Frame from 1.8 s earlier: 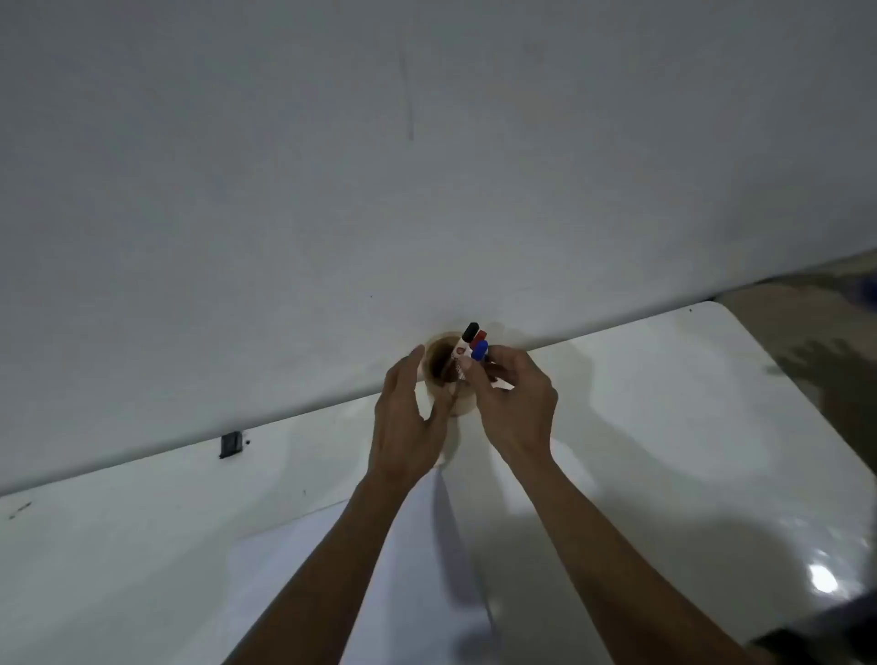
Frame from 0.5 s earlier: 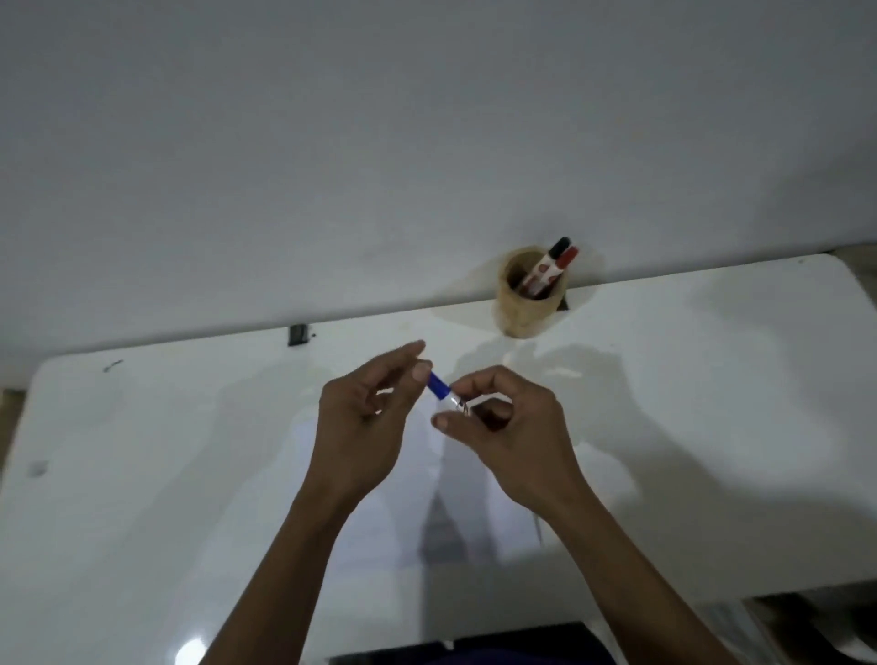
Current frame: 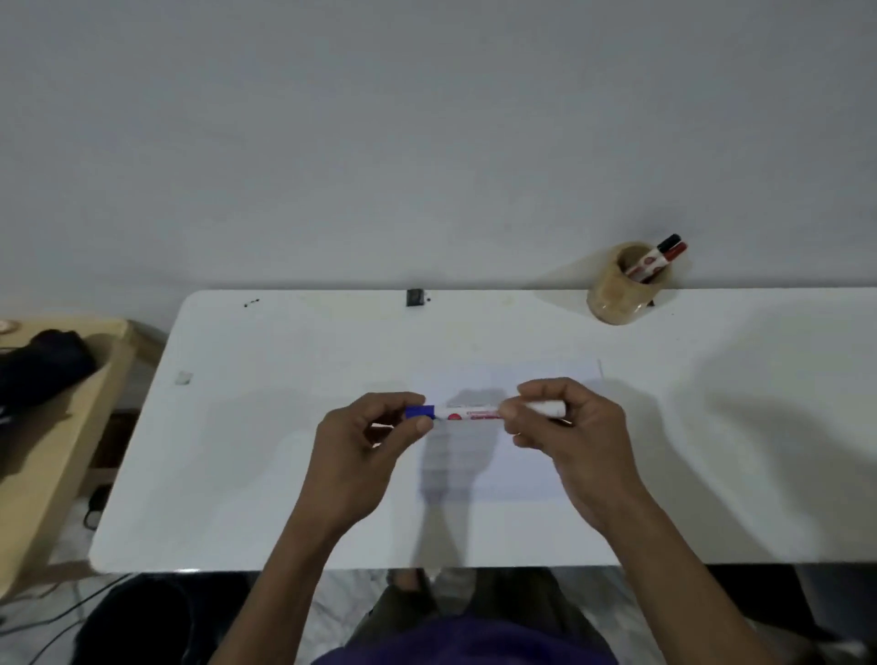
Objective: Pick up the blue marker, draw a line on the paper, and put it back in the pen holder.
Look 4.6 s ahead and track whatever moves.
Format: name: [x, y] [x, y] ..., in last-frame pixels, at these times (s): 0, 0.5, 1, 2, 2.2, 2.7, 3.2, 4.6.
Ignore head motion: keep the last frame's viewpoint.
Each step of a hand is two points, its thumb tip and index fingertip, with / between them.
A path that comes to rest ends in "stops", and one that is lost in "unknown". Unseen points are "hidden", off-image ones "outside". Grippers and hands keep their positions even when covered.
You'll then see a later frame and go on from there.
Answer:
blue marker: [486, 411] [472, 421] [515, 375] [467, 367] stops
blue marker cap: [419, 413] [404, 431] [365, 364] [370, 353] [370, 353] [370, 353] [370, 353] [376, 366]
left hand: [422, 419]/[426, 406] [400, 434]/[409, 430] [368, 365]/[364, 368] [431, 445]/[415, 404] [430, 444]/[414, 401] [429, 443]/[413, 398] [430, 444]/[414, 399] [370, 366]/[392, 363]
right hand: [503, 417]/[515, 400] [469, 406]/[459, 415] [513, 362]/[504, 368] [439, 368]/[448, 366] [439, 363]/[450, 364] [438, 362]/[450, 364] [438, 369]/[450, 371] [451, 355]/[448, 359]

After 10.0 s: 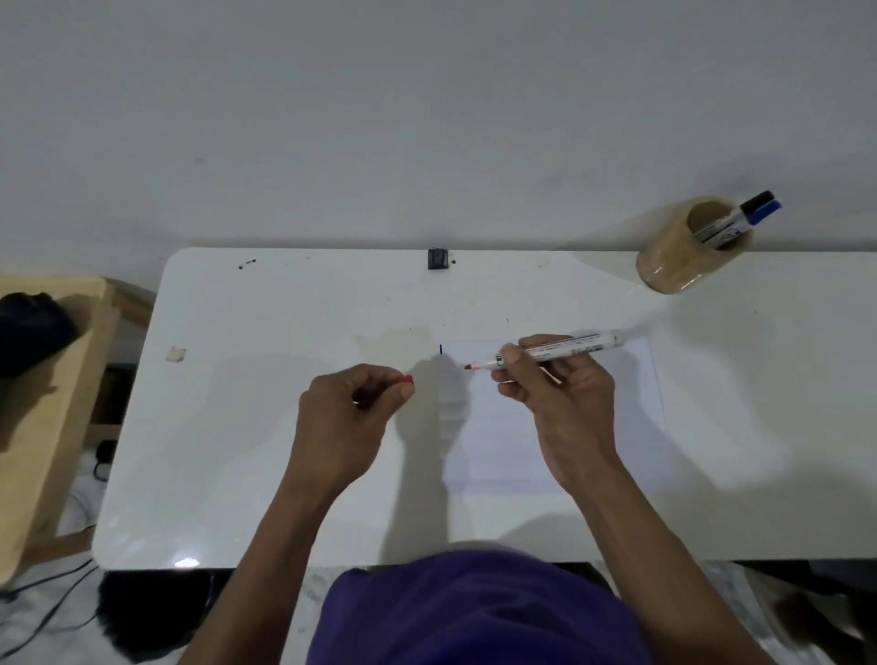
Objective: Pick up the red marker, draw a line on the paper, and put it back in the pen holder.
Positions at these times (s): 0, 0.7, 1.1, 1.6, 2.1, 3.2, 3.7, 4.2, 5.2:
red marker: [545, 351] [507, 350] [504, 348] [503, 348] [502, 349] [516, 327] [532, 371] [585, 400] [802, 212]
red marker cap: [404, 380] [396, 344] [396, 341] [396, 341] [396, 341] [396, 341] [426, 357] [504, 384] [857, 186]
left hand: [405, 383]/[405, 384] [403, 350]/[393, 343] [455, 416]/[433, 385] [457, 423]/[438, 383] [456, 423]/[437, 383] [405, 335]/[382, 319] [416, 356]/[434, 357] [499, 382]/[517, 387] [750, 251]/[690, 201]
right hand: [509, 351]/[515, 351] [470, 347]/[481, 345] [467, 345]/[479, 346] [465, 343]/[476, 343] [464, 344]/[476, 345] [482, 331]/[492, 315] [505, 360]/[511, 363] [557, 388]/[565, 392] [818, 206]/outside

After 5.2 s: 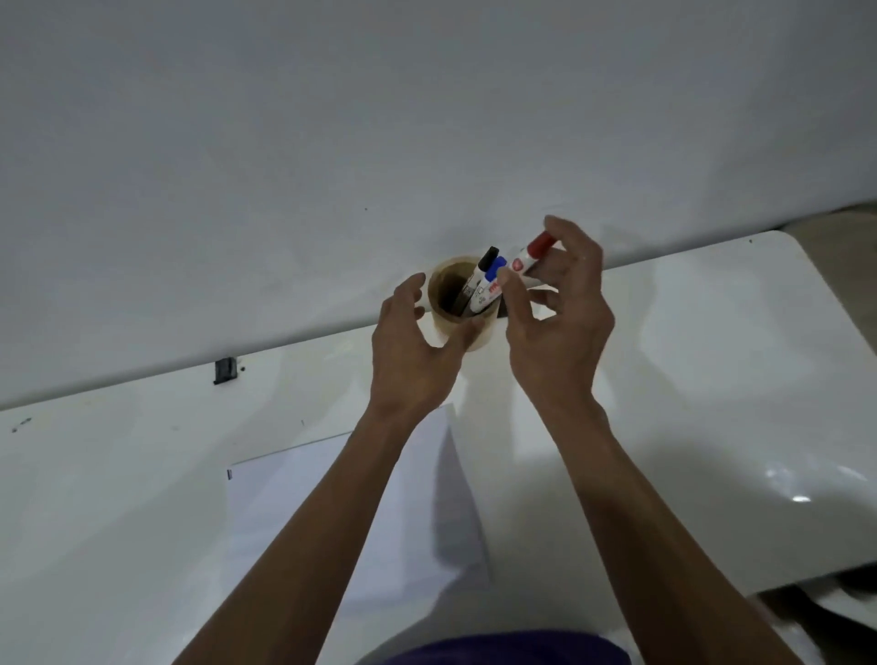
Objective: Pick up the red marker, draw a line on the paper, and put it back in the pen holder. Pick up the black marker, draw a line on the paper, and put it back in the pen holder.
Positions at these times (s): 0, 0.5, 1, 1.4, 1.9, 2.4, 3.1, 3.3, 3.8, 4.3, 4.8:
red marker: [514, 271] [491, 283] stops
black marker: [476, 278] [476, 278] [470, 266] [502, 224] [342, 485] [232, 579] [302, 478] [294, 486] [298, 456] stops
red marker cap: [541, 244] [496, 269] stops
black marker cap: [488, 258] [488, 258] [479, 240] [578, 229] [246, 554] [107, 659] [164, 496] stops
left hand: [480, 320]/[423, 273] [478, 317]/[443, 273] [477, 319]/[437, 275] [425, 359]/[380, 312] [269, 579]/[256, 527] [128, 645]/[130, 655] [183, 506]/[171, 497] [188, 506]/[159, 482] [253, 561]/[237, 520] stops
right hand: [512, 271]/[551, 224] [476, 278]/[504, 258] [471, 240]/[486, 240] [588, 215]/[618, 204] [266, 533]/[285, 515] [157, 618]/[170, 609] [252, 492]/[255, 488] [237, 497]/[248, 494] [242, 469]/[261, 471] [246, 464]/[268, 466] [248, 471]/[271, 473]

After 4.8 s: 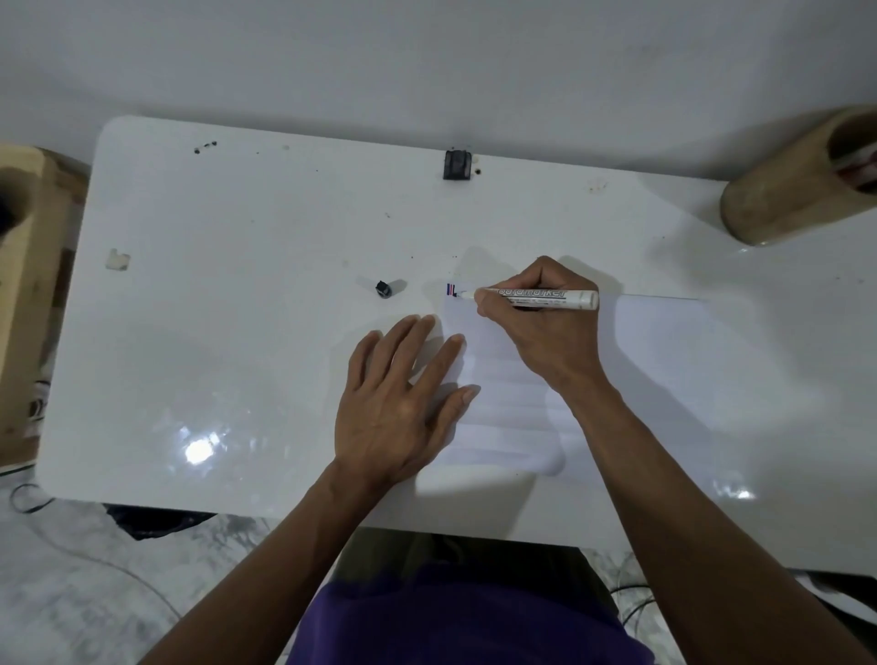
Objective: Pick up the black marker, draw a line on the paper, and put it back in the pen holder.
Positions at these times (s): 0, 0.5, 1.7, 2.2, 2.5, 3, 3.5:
black marker: [529, 298] [536, 284] [516, 401] [594, 401] [706, 334] outside outside
black marker cap: [384, 288] [384, 288] [360, 352] [461, 363] [601, 291] outside outside
left hand: [462, 383]/[445, 335] [464, 384]/[446, 338] [350, 356]/[392, 349] [455, 360]/[489, 350] [592, 276]/[607, 282] outside outside/[872, 117]
right hand: [484, 292]/[508, 303] [488, 285]/[513, 284] [450, 377]/[472, 374] [533, 372]/[549, 382] [707, 352]/[831, 292] outside outside

